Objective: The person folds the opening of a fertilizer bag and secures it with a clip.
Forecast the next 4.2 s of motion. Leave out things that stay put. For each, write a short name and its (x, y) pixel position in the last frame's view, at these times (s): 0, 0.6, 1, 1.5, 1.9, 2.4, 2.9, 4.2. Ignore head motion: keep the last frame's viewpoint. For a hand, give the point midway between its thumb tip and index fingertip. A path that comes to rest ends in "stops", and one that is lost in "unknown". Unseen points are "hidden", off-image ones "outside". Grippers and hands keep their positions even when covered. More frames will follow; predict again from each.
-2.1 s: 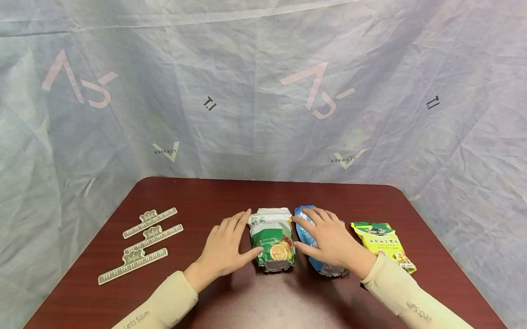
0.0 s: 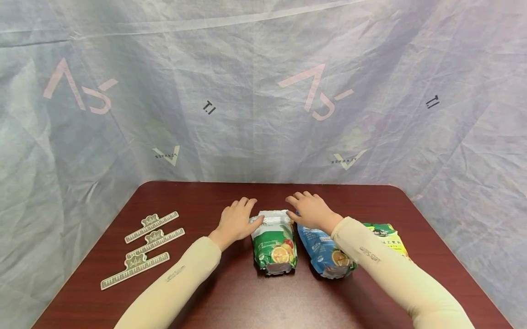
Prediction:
left hand: (260, 209) (260, 206) (259, 206) (255, 203) (254, 203) (253, 203) (250, 200) (258, 212)
right hand: (287, 207) (283, 207) (281, 204) (282, 199) (285, 196) (288, 198) (289, 197) (286, 202)

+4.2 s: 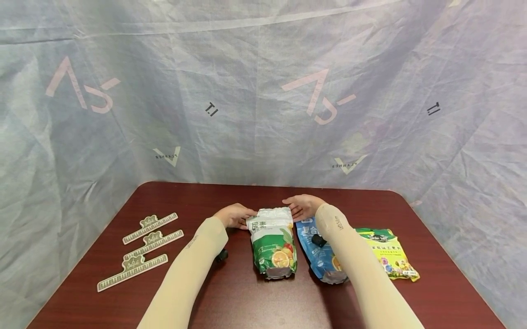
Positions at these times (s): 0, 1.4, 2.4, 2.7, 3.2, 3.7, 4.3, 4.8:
left hand: (258, 215) (260, 220) (262, 217) (262, 216) (264, 214) (266, 213) stops
right hand: (286, 205) (280, 213) (285, 211) (286, 210) (288, 209) (291, 209) (295, 209) (297, 210)

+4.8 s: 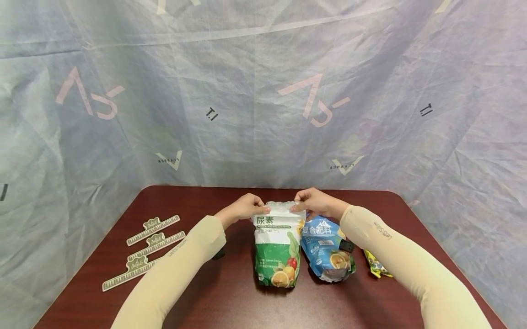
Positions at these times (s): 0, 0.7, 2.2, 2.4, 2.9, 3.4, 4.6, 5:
green and white fertilizer bag: (278, 244) (278, 246) (275, 239) (274, 238) (273, 233) stops
left hand: (268, 212) (268, 213) (263, 208) stops
right hand: (295, 209) (296, 210) (293, 204) stops

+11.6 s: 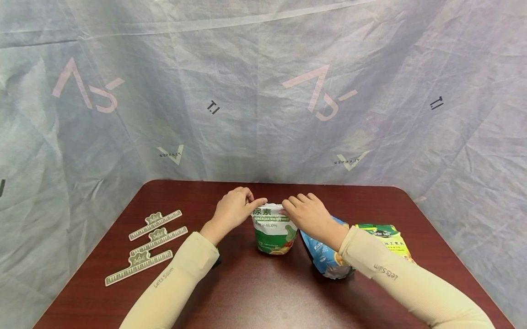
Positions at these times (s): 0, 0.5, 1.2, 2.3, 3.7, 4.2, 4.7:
left hand: (259, 203) (259, 202) (271, 205) (268, 211) (262, 213) stops
right hand: (285, 211) (285, 212) (285, 212) (287, 215) (293, 216) (295, 217) (296, 219)

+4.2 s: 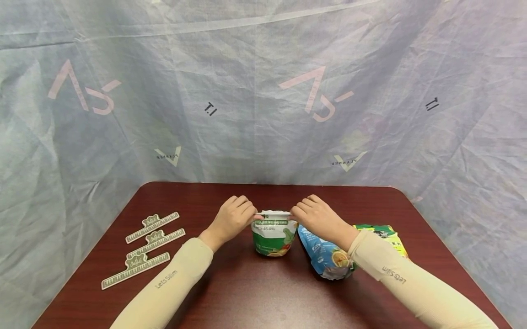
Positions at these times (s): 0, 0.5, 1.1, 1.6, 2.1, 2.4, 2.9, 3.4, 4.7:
left hand: (259, 215) (258, 216) (258, 216) (260, 213) (248, 207) (232, 206) (206, 207) (178, 208) (159, 214)

